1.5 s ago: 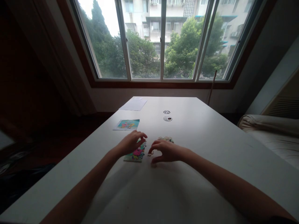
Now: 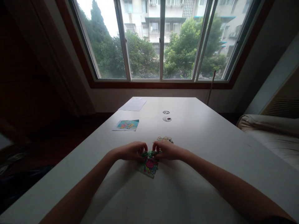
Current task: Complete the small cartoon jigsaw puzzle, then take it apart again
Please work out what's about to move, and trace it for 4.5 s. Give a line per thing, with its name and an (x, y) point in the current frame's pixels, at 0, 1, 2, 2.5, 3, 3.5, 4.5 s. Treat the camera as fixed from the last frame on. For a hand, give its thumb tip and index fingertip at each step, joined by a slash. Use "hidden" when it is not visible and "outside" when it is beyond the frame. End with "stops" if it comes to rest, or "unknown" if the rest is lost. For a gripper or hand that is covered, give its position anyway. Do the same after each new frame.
left hand: (142, 160)/(146, 154) (151, 144)/(150, 142) (151, 139)/(148, 137) (151, 138)/(146, 136) (151, 137)/(149, 137) (152, 138)/(152, 138) (153, 139)/(152, 137)
right hand: (156, 158)/(154, 152) (161, 142)/(160, 140) (155, 143)/(154, 141) (156, 140)/(156, 138) (159, 136)/(157, 136) (156, 138)/(155, 138) (155, 139)/(157, 142)

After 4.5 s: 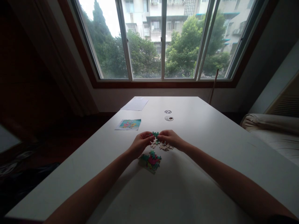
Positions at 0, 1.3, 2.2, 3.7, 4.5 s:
left hand: (155, 137)/(154, 136) (154, 137)/(154, 140) (135, 163)/(137, 154) (145, 141)/(144, 143) (145, 162)/(142, 154)
right hand: (157, 138)/(159, 140) (156, 139)/(156, 137) (164, 140)/(162, 141) (161, 143)/(159, 144) (158, 149)/(155, 149)

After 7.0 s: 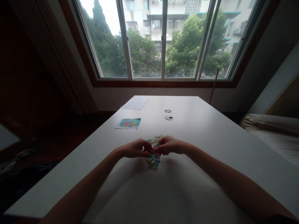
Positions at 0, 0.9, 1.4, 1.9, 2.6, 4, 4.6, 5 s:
left hand: (151, 157)/(152, 155) (155, 140)/(154, 140) (153, 137)/(153, 137) (154, 138)/(151, 136) (155, 141)/(156, 139) (151, 159)/(149, 156) (147, 158)/(145, 157) (149, 156)/(149, 154)
right hand: (155, 151)/(157, 154) (155, 139)/(156, 140) (156, 135)/(157, 134) (159, 135)/(159, 134) (154, 142)/(157, 141) (164, 165)/(163, 160) (163, 160)/(160, 155) (166, 171)/(163, 163)

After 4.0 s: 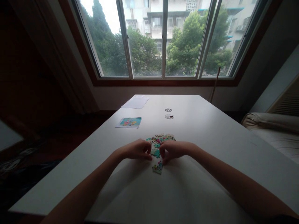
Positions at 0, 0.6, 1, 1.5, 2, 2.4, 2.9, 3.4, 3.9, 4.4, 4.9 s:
cartoon jigsaw puzzle section: (156, 161) (150, 156) (149, 156) (149, 156) (149, 156) (149, 156) (149, 156) (153, 157) (155, 159) (154, 158) (155, 156)
left hand: (152, 159)/(149, 155) (148, 158)/(146, 156) (149, 155)/(149, 154) (158, 160)/(158, 158) (157, 145)/(156, 148) (154, 139)/(151, 145) (145, 150)/(141, 148) (149, 162)/(152, 153) (150, 163)/(150, 155) (149, 162)/(151, 154) (150, 161)/(152, 154)
right hand: (165, 165)/(164, 160) (164, 159)/(161, 155) (167, 171)/(164, 163) (163, 156)/(163, 150) (161, 144)/(163, 139) (162, 140)/(164, 138) (155, 151)/(155, 148) (157, 160)/(159, 156) (160, 152)/(159, 148) (157, 164)/(157, 159) (159, 160)/(158, 157)

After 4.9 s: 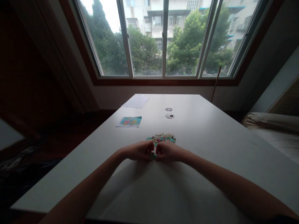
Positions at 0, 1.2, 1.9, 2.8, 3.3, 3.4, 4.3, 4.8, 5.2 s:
pile of loose jigsaw pieces: (162, 138) (162, 138) (162, 138) (149, 145) (124, 143) (121, 143) (108, 133) (116, 137) (116, 137)
left hand: (150, 160)/(152, 153) (154, 148)/(152, 144) (153, 145)/(153, 139) (154, 155)/(149, 134) (126, 147)/(124, 136) (122, 146)/(122, 136) (105, 125)/(110, 124) (113, 129)/(115, 127) (113, 131)/(116, 127)
right hand: (158, 160)/(158, 156) (157, 147)/(157, 146) (163, 136)/(165, 133) (156, 164)/(154, 133) (124, 158)/(126, 135) (121, 157)/(123, 135) (106, 144)/(110, 125) (126, 126)/(130, 127) (131, 126)/(134, 123)

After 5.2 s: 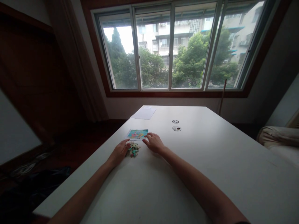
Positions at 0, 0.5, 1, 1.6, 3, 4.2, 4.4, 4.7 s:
left hand: (129, 143)/(130, 140) (161, 154)/(161, 151) (183, 157)/(177, 145) unknown
right hand: (143, 140)/(145, 137) (191, 150)/(188, 147) (191, 160)/(190, 148) (191, 159)/(191, 147) unknown

